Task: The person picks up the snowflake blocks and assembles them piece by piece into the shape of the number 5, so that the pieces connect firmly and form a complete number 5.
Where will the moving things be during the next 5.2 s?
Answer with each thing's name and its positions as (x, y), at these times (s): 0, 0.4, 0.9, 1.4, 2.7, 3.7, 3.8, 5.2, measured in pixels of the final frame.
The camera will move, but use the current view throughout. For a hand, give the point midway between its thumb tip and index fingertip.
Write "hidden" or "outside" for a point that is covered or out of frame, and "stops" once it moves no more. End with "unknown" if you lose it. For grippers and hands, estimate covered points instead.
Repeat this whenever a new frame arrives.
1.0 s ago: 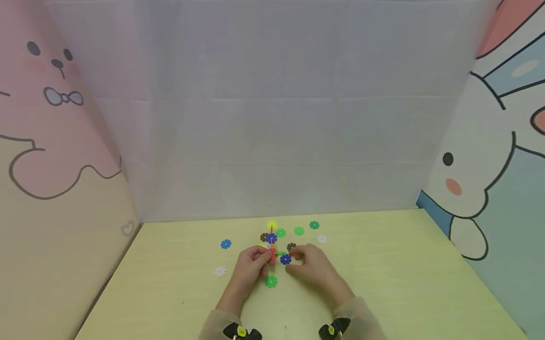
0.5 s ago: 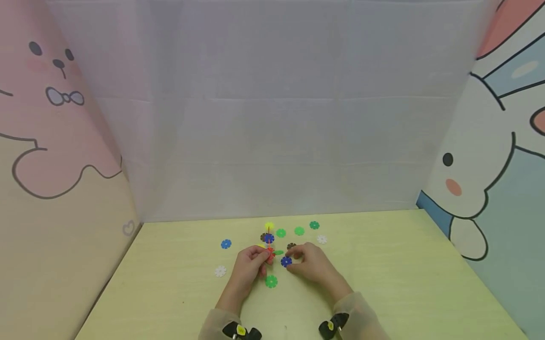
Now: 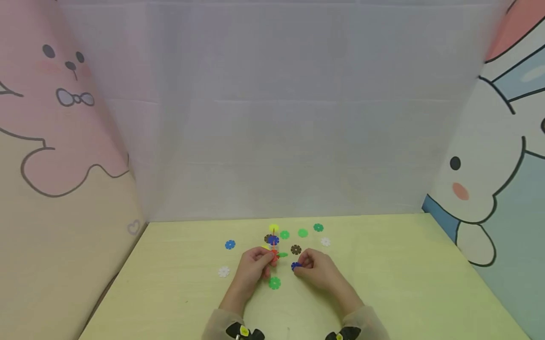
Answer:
dark blue snowflake block: (295, 266) (298, 260) (302, 258) (299, 260) (297, 260) (297, 262) (296, 262) (287, 254)

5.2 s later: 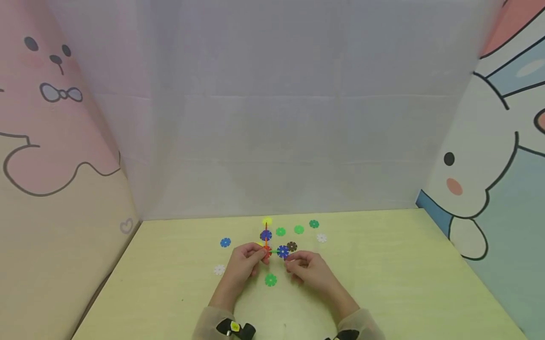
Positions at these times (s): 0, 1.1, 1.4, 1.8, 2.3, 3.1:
green snowflake block: (271, 280) (271, 282) (272, 283) (274, 281) (291, 258) (300, 251)
right hand: (283, 263) (269, 284) (270, 285) (274, 281) (290, 259) (298, 255)

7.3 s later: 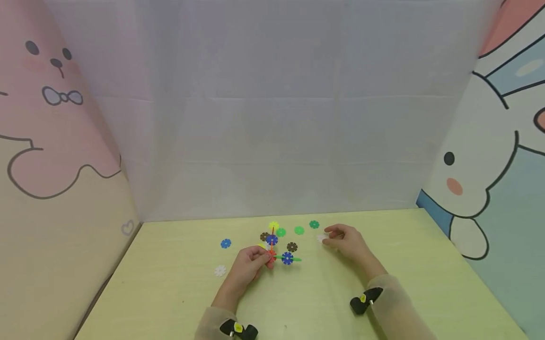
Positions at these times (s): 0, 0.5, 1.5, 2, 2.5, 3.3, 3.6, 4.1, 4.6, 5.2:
white snowflake block: (322, 238) (323, 239) (324, 241) (315, 250) (308, 253) (303, 254) (302, 255) (302, 256) (300, 258) (300, 262)
right hand: (323, 236) (320, 239) (321, 244) (311, 253) (306, 254) (302, 255) (300, 256) (299, 258) (298, 259) (297, 263)

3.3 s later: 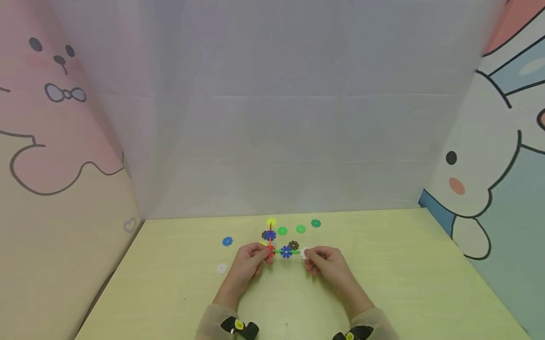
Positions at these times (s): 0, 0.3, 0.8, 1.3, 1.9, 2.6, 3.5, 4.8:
multicolored snowflake block assembly: (270, 242) (271, 242) (271, 242) (270, 243) (271, 243) (274, 241) (276, 242) (274, 227)
dark blue snowflake block: (286, 252) (286, 253) (286, 253) (286, 254) (286, 256) (281, 259) (277, 258) (273, 241)
green snowflake block: (295, 252) (296, 254) (295, 254) (295, 255) (295, 259) (288, 267) (281, 268) (275, 250)
white snowflake block: (305, 252) (304, 254) (304, 255) (302, 257) (302, 261) (293, 273) (284, 275) (279, 256)
right hand: (303, 254) (302, 255) (300, 256) (299, 258) (299, 261) (292, 274) (283, 276) (292, 256)

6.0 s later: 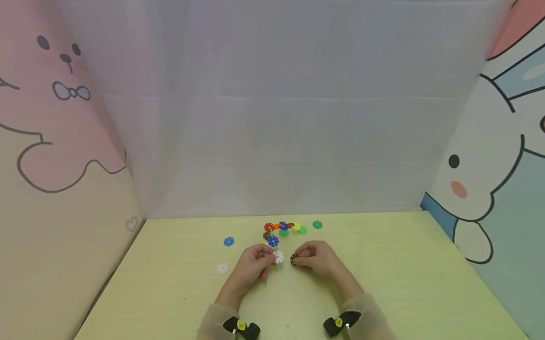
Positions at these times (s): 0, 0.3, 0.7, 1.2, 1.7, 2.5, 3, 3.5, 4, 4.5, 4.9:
multicolored snowflake block assembly: (276, 228) (279, 230) (285, 234) (287, 235) (288, 237) (289, 237) (290, 238) stops
dark blue snowflake block: (273, 242) (275, 243) (279, 246) (280, 247) (281, 248) stops
brown snowflake block: (294, 258) (295, 257) (293, 261) (291, 263) (291, 264) (290, 265) (288, 265) stops
right hand: (293, 259) (294, 260) (293, 263) (289, 265) (289, 265) (287, 266) (285, 268) (283, 269) (283, 269) (294, 258) (312, 232)

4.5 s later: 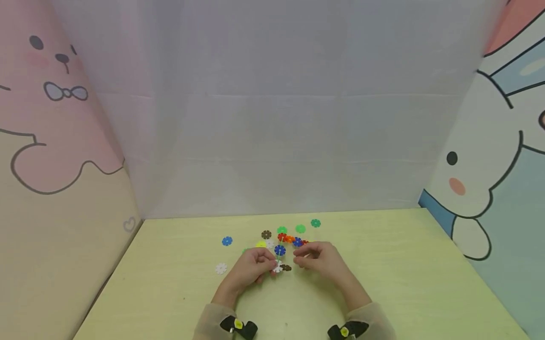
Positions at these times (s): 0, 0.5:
right hand: (293, 257) (310, 231)

